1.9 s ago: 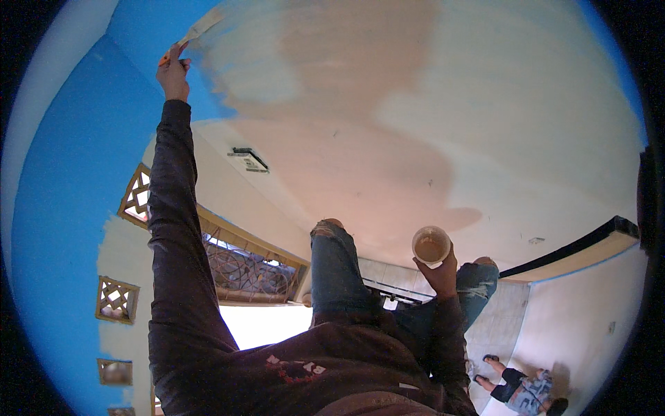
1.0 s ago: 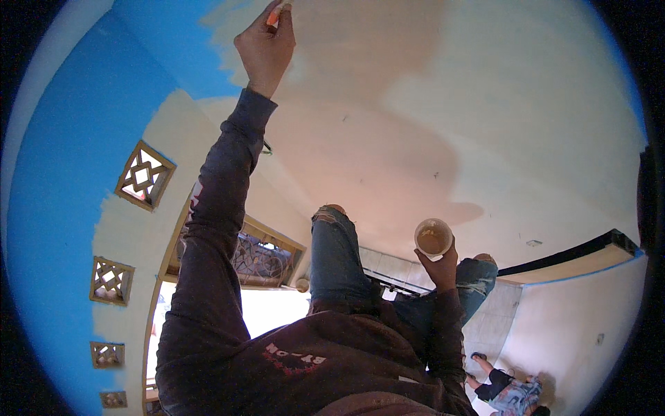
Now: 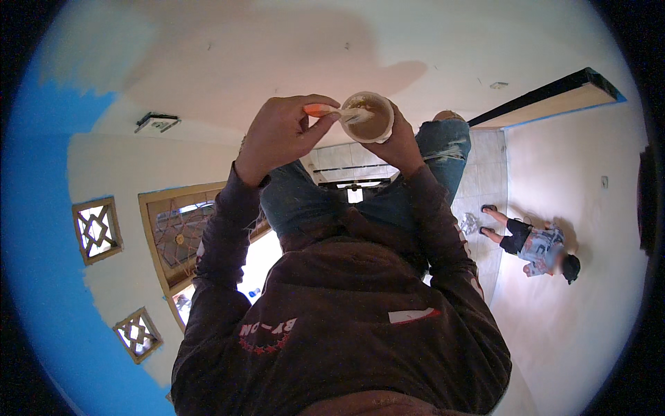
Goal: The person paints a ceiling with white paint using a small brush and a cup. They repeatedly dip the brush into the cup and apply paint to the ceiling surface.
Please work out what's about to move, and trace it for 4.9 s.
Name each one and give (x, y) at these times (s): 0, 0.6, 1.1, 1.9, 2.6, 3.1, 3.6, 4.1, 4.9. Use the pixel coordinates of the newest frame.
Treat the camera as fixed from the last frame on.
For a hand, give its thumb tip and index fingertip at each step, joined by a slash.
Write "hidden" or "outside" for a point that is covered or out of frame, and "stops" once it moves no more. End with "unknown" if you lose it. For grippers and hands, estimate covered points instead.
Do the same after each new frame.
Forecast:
paintbrush with orange-tipped handle: (339, 113) (362, 114) (347, 108) (352, 113) (327, 111) (320, 112) (323, 114) (324, 109) (311, 106)
left hand: (330, 116)/(329, 110) (365, 119)/(356, 111) (345, 114)/(341, 108) (352, 119)/(349, 108) (314, 95)/(315, 97) (304, 90)/(312, 99) (311, 108)/(315, 103) (314, 99)/(314, 97) (292, 89)/(294, 96)
right hand: (358, 139)/(374, 99) (354, 143)/(371, 100) (356, 141)/(372, 100) (353, 144)/(368, 102) (354, 146)/(371, 102) (353, 148)/(367, 103) (352, 149)/(366, 104) (352, 149)/(366, 104) (346, 145)/(360, 103)

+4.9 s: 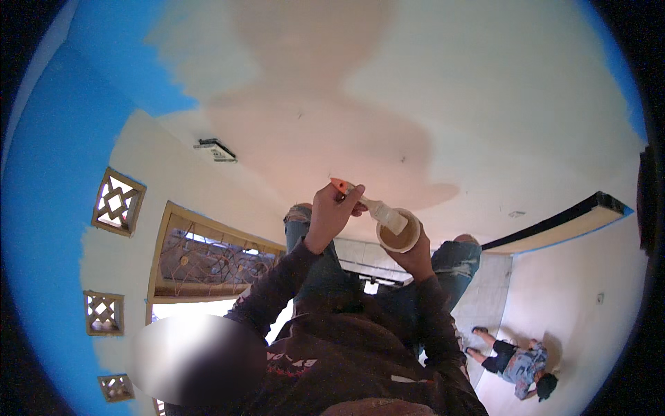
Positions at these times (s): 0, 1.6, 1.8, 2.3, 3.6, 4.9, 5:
paintbrush with orange-tipped handle: (369, 205) (309, 163) (306, 161) (285, 131) (240, 51) (153, 29) (147, 36)
plastic paint cup: (399, 232) (361, 182) (359, 181) (342, 153) (308, 90) (332, 99) (337, 103)
left hand: (360, 187)/(358, 192) (284, 150)/(293, 159) (278, 148)/(290, 158) (255, 126)/(268, 133) (207, 61)/(220, 63) (139, 37)/(141, 40) (132, 45)/(132, 49)
right hand: (382, 244)/(403, 213) (345, 206)/(364, 165) (343, 203)/(362, 164) (327, 179)/(345, 139) (290, 120)/(321, 76) (316, 129)/(339, 86) (321, 132)/(346, 91)

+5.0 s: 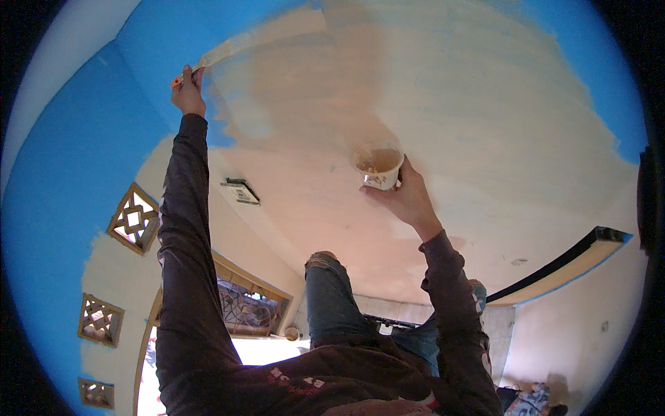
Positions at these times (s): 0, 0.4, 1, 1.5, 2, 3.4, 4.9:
paintbrush with orange-tipped handle: (202, 64) (193, 72) (289, 37) (224, 69) (184, 94) (200, 60) (318, 29)
plastic paint cup: (378, 165) (391, 179) (387, 188) (387, 191) (393, 194) (393, 199) (404, 203)
left hand: (186, 69)/(186, 73) (175, 80)/(178, 82) (268, 40)/(271, 41) (212, 73)/(212, 76) (170, 98)/(172, 101) (184, 63)/(186, 66) (328, 27)/(321, 21)
right hand: (364, 188)/(385, 155) (375, 203)/(394, 170) (372, 210)/(390, 179) (372, 211)/(390, 181) (378, 213)/(395, 185) (377, 218)/(395, 190) (389, 220)/(406, 196)

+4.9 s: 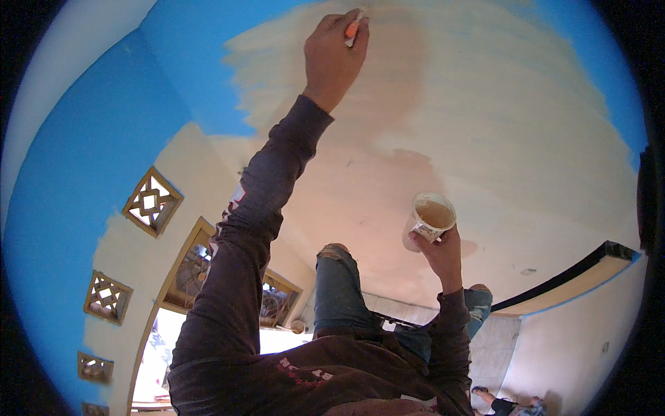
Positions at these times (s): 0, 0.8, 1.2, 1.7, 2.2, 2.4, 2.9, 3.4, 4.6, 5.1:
paintbrush with orange-tipped handle: (355, 25) (258, 30) (210, 54) (265, 34) (289, 34) (248, 51) (205, 72) (326, 27) (236, 69) (310, 51)
plastic paint cup: (430, 218) (431, 224) (435, 231) (434, 252) (429, 262) (431, 262) (434, 267) (424, 277) stops
left hand: (367, 24)/(359, 15) (244, 31)/(250, 27) (196, 57)/(199, 56) (253, 30)/(262, 28) (273, 36)/(280, 33) (231, 55)/(237, 53) (190, 77)/(193, 81) (311, 25)/(319, 22) (215, 73)/(221, 72) (291, 54)/(300, 50)
right hand: (413, 235)/(432, 211) (414, 239)/(433, 217) (418, 245)/(437, 222) (419, 267)/(437, 244) (413, 274)/(429, 255) (414, 276)/(430, 257) (416, 281)/(432, 262) (407, 290)/(424, 271) (405, 293)/(421, 274) (409, 295)/(427, 275)

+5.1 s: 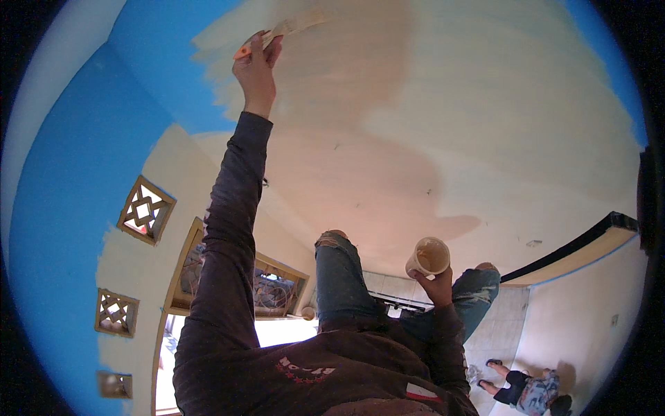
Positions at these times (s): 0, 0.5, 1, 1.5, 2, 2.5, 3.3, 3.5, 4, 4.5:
paintbrush with orange-tipped handle: (275, 33) (207, 67) (176, 85) (252, 0) (224, 5) (168, 53) (223, 2) outside outside (214, 2)
left hand: (256, 39)/(265, 34) (191, 74)/(195, 70) (161, 91)/(166, 91) outside (211, 10)/(214, 8) (153, 58)/(157, 60) outside outside outside (197, 9)/(203, 4)

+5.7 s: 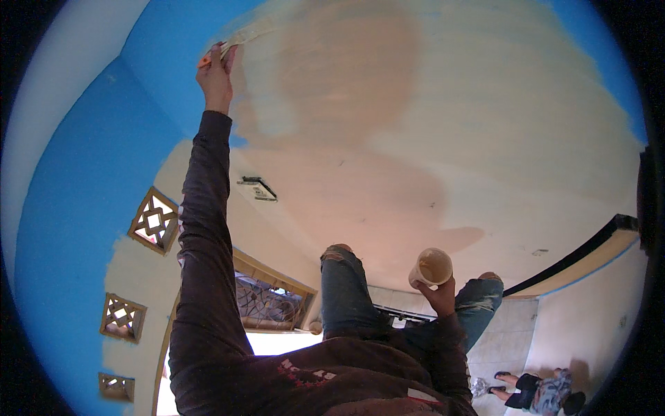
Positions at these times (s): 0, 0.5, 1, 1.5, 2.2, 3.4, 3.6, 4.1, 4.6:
paintbrush with orange-tipped handle: (234, 42) (189, 76) (193, 86) (189, 91) (225, 51) (179, 66) (175, 72) (201, 48) (253, 10)
left hand: (214, 47)/(220, 45) (176, 81)/(178, 83) (187, 82)/(187, 86) (181, 92)/(185, 91) (232, 44)/(230, 42) (169, 68)/(172, 65) (173, 68)/(173, 69) outside/(267, 3) outside

